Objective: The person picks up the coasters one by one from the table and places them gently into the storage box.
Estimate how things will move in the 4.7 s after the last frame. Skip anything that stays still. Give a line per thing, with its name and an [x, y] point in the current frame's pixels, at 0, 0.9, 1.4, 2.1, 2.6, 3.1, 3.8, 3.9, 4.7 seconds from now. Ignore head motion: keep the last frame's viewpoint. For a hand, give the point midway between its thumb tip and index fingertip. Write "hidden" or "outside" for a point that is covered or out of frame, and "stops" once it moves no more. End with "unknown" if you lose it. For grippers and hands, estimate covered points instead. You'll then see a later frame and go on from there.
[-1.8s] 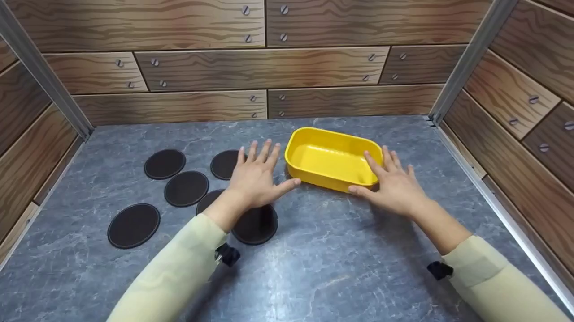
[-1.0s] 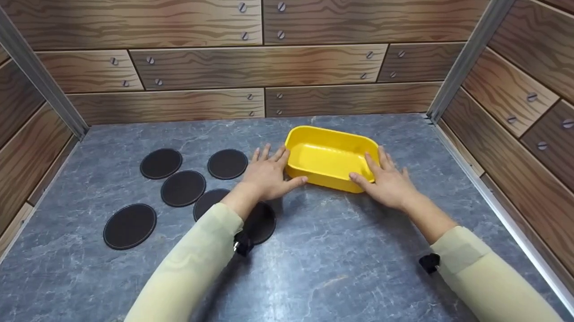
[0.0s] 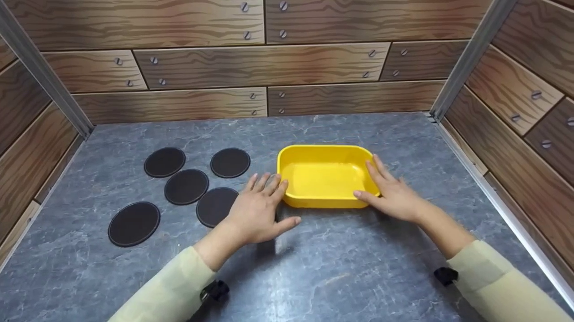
yellow plastic storage box: [326, 176] [327, 193] [327, 198] stops
left hand: [301, 202] [299, 227] [298, 235] [239, 189] [159, 176] [140, 194] [150, 216] stops
right hand: [368, 179] [369, 195] unknown

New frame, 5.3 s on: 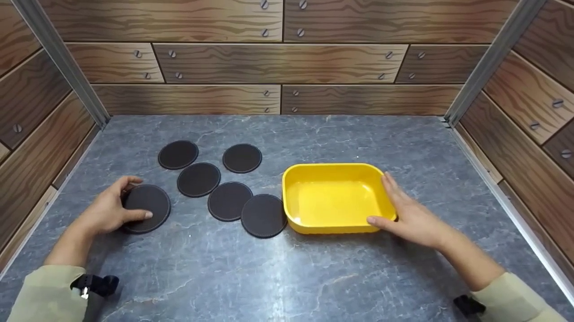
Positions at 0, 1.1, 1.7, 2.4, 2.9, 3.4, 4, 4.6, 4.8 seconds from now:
round black coaster: [146, 208] [200, 173] [266, 167] [313, 180] [327, 186] [331, 195] [334, 197] stops
left hand: [163, 200] [206, 168] [268, 165] [316, 175] [332, 182] [336, 191] [336, 195] [335, 193] [328, 179]

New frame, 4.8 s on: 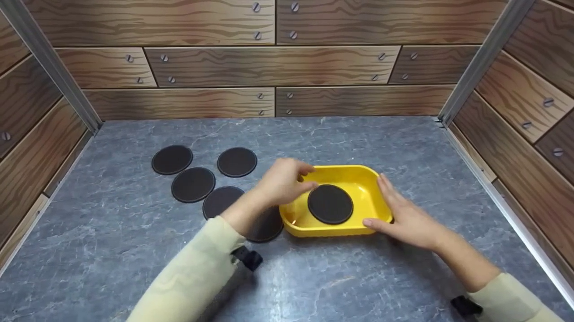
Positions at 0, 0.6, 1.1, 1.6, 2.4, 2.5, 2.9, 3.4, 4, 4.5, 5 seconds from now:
round black coaster: [172, 160] [172, 160] [172, 160] [172, 160] [172, 158] [172, 158] [172, 158] [172, 157] [172, 156] [168, 155] [167, 149]
left hand: [323, 182] [246, 149] [191, 144] [172, 147] [177, 156] [178, 157] [181, 159] [182, 160] [181, 158] [177, 157] [177, 149]

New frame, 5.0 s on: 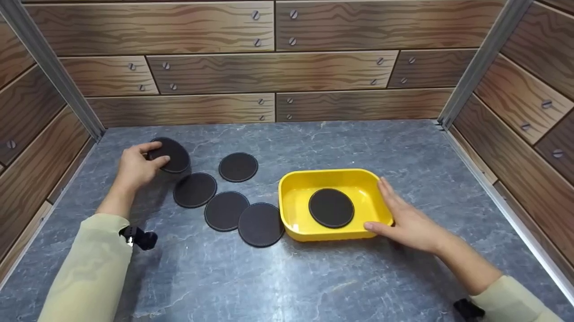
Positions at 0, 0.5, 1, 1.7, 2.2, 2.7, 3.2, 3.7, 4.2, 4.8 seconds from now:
round black coaster: [169, 155] [198, 147] [243, 152] [296, 167] [318, 182] [328, 190] [330, 196] [331, 200] [332, 206] [331, 206]
left hand: [178, 155] [205, 148] [250, 153] [301, 168] [324, 181] [335, 188] [338, 195] [337, 199] [336, 204] [298, 164]

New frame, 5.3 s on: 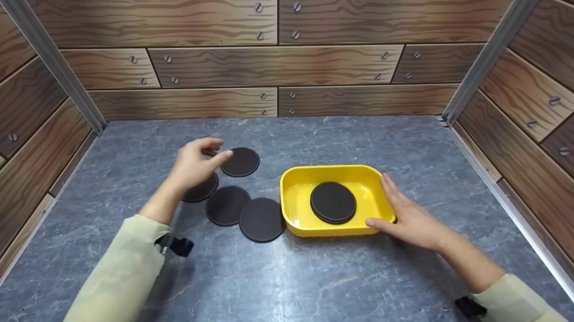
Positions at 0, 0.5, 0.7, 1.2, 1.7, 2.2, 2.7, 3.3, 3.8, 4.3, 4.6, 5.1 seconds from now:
round black coaster: [198, 186] [198, 186] [198, 186] [198, 186] [195, 185] [196, 184] [196, 184] [194, 183] [194, 181] [195, 181] [194, 180] [199, 165]
left hand: [238, 152] [200, 160] [194, 165] [201, 174] [205, 179] [206, 182] [207, 184] [205, 184] [204, 179] [202, 178] [202, 176] [204, 164]

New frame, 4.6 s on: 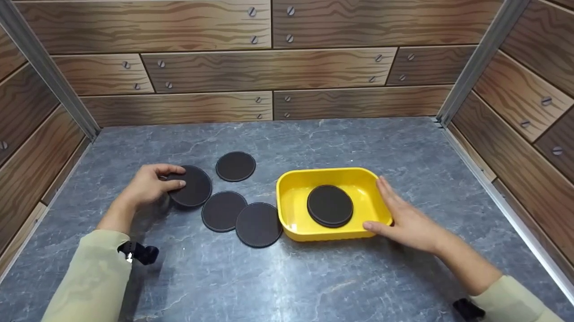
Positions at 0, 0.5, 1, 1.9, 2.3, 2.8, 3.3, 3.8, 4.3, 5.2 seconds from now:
round black coaster: [189, 186] [194, 171] [210, 163] [301, 178] [321, 187] [330, 195] [330, 199] stops
left hand: [197, 181] [199, 169] [214, 162] [303, 175] [325, 183] [337, 190] [332, 196] [325, 178] [275, 141] [238, 153]

